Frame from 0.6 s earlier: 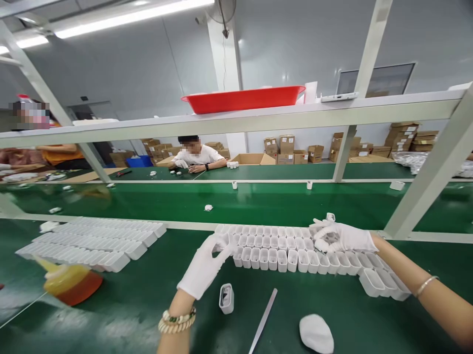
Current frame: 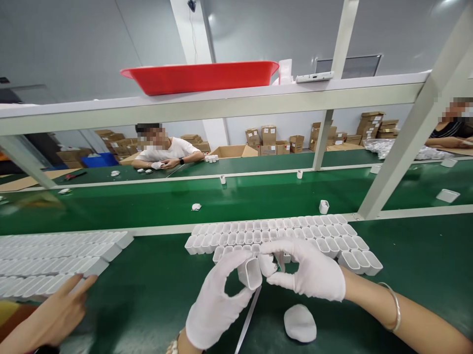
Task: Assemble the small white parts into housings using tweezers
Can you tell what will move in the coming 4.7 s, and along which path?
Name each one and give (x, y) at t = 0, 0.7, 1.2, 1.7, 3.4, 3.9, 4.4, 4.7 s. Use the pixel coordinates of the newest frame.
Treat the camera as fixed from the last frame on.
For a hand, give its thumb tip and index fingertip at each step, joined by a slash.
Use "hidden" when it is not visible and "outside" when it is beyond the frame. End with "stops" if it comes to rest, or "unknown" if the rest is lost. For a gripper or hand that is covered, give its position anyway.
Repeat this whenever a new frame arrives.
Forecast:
white plastic housing: (251, 272) (246, 270) (235, 273) (237, 272) (271, 206) (284, 201) stops
white plastic housing: (219, 255) (219, 255) (219, 255) (219, 255) (220, 255) (215, 257) (211, 248) (235, 260)
small white insert part: (268, 264) (262, 269) (260, 271) (255, 273) hidden hidden hidden hidden
small white insert part: (196, 206) (196, 206) (196, 206) (196, 206) (196, 206) (196, 206) (238, 226) (259, 236)
left hand: (248, 278)/(248, 256) (250, 279)/(247, 255) (245, 277)/(247, 258) (253, 277)/(249, 258) (209, 265)/(216, 262) (208, 262)/(208, 265) (215, 253)/(209, 252) (231, 267)/(233, 250)
right hand: (269, 276)/(259, 267) (265, 291)/(257, 256) (263, 289)/(253, 260) (268, 290)/(243, 258) (272, 204)/(276, 201) unknown

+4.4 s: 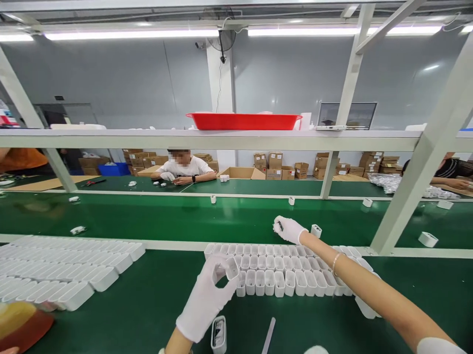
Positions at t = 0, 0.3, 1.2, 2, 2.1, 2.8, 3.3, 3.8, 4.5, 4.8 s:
white plastic housing: (231, 268) (255, 284) (260, 288) (277, 295) (282, 296) (285, 300) (281, 299) (279, 229) (325, 234) (325, 234)
white plastic housing: (241, 283) (241, 283) (241, 283) (241, 283) (241, 283) (241, 283) (241, 283) (241, 283) (234, 290) (237, 283)
small white insert part: (265, 248) (279, 261) (277, 288) (281, 298) (279, 300) (278, 305) (274, 303) hidden hidden hidden
left hand: (236, 275)/(230, 273) (251, 292)/(253, 273) (254, 298)/(263, 277) (267, 304)/(267, 284) (270, 305)/(266, 285) (272, 314)/(264, 287) (272, 312)/(263, 285) (229, 282)/(231, 270) (236, 289)/(240, 287) (237, 293)/(236, 293)

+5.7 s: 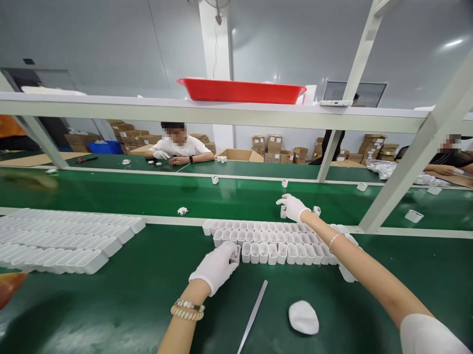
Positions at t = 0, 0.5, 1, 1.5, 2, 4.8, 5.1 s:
white plastic housing: (359, 241) (416, 219) stops
round white cloth pad: (304, 318) hidden hidden hidden (321, 277) (413, 257) (404, 256)
left hand: (231, 264)/(232, 261) (238, 256)/(233, 255) (286, 284)/(269, 292) stops

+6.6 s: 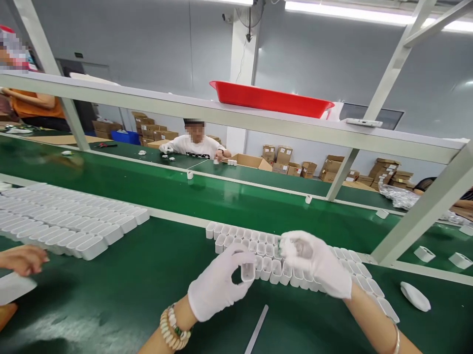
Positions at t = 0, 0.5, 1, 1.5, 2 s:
white plastic housing: (248, 270) (252, 279) (252, 280) (254, 286) (257, 289)
small white insert part: (288, 248) (277, 279) (276, 281) (273, 284) (268, 287)
left hand: (244, 274)/(255, 268) (247, 281)/(260, 262) (248, 280)/(264, 263) (251, 284)/(266, 268) (264, 296)/(257, 268)
right hand: (283, 251)/(280, 239) (276, 293)/(267, 263) (277, 293)/(268, 265) (272, 297)/(261, 277) (262, 328)/(268, 270)

